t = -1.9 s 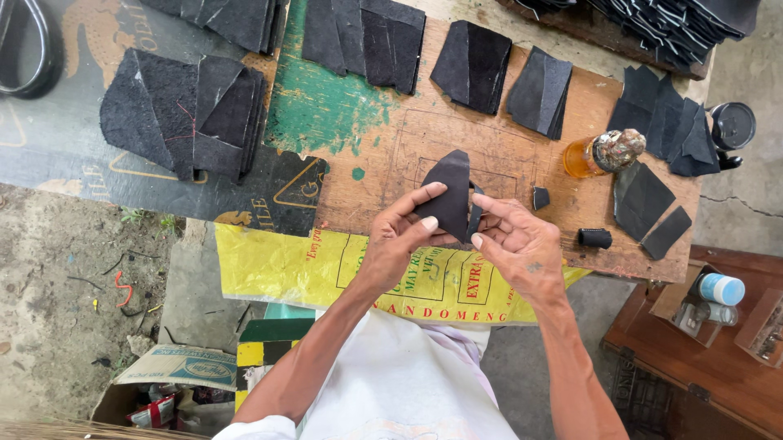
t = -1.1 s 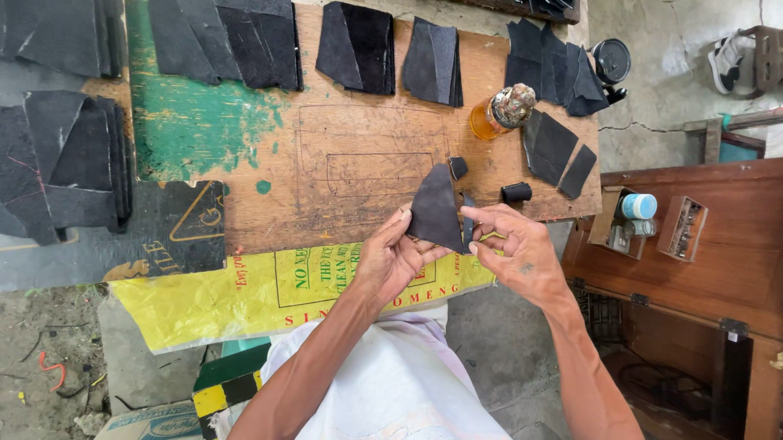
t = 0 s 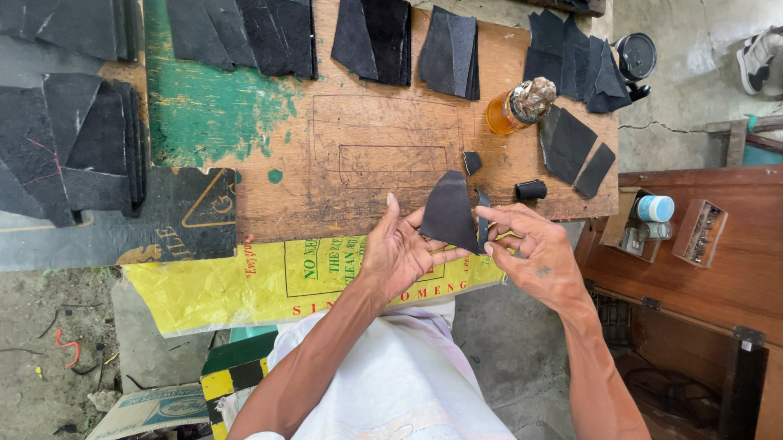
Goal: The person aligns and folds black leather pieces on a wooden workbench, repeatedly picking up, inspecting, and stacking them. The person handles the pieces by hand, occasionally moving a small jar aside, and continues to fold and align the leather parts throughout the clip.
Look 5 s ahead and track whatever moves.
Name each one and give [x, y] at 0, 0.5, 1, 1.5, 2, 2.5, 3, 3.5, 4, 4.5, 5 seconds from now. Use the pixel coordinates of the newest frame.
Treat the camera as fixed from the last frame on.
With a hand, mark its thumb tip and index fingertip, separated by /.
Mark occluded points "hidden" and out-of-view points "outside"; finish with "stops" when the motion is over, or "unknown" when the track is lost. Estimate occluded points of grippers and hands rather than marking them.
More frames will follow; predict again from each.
left hand: [389, 192]/[453, 200] [388, 192]/[452, 200] [387, 193]/[452, 200] [386, 192]/[454, 201] [387, 193]/[453, 200] [399, 196]/[453, 202] [400, 197]/[450, 206] [395, 195]/[446, 198] [446, 243]/[448, 211] [445, 240]/[429, 190] [449, 247]/[448, 216]
right hand: [490, 249]/[478, 209] [487, 250]/[476, 210] [486, 250]/[474, 210] [486, 249]/[473, 211] [486, 249]/[472, 211] [486, 250]/[473, 213] [484, 252]/[472, 214] [480, 247]/[469, 209] [480, 247]/[474, 206] [475, 247]/[471, 206] [473, 251]/[468, 208]

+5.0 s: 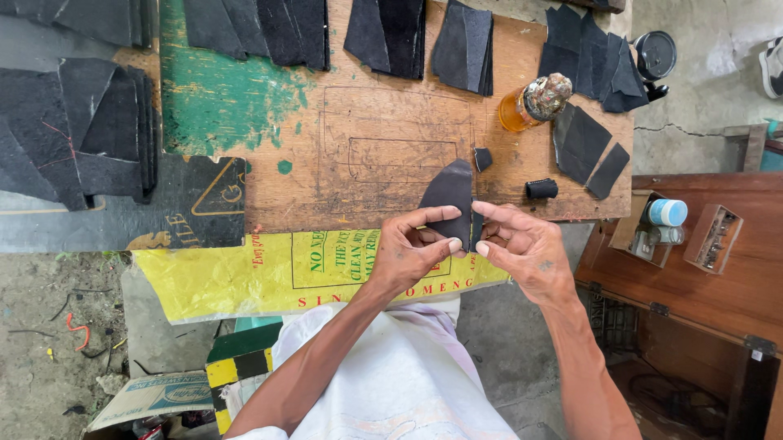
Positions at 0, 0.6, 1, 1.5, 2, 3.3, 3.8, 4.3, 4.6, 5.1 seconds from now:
wide black leather piece: [449, 202] [440, 200] [434, 197] [436, 199] [432, 199] [428, 202] [421, 205] stops
narrow black leather strip: [476, 222] [472, 217] [467, 214] [466, 217] [462, 217] [452, 220] [454, 204] stops
left hand: [456, 244]/[456, 213] [452, 242]/[450, 212] [445, 236]/[443, 209] [434, 231]/[444, 212] [442, 244]/[440, 211] [436, 238]/[436, 213] [435, 225]/[442, 184] [434, 228]/[442, 187] [434, 230]/[441, 189] [435, 235]/[439, 193]
right hand: [480, 249]/[476, 206] [471, 246]/[471, 203] [464, 245]/[469, 201] [468, 246]/[468, 203] [461, 251]/[464, 204] [447, 249]/[452, 208] [451, 238]/[458, 202] [451, 239]/[457, 203] [451, 241]/[456, 205] [445, 243]/[451, 206]

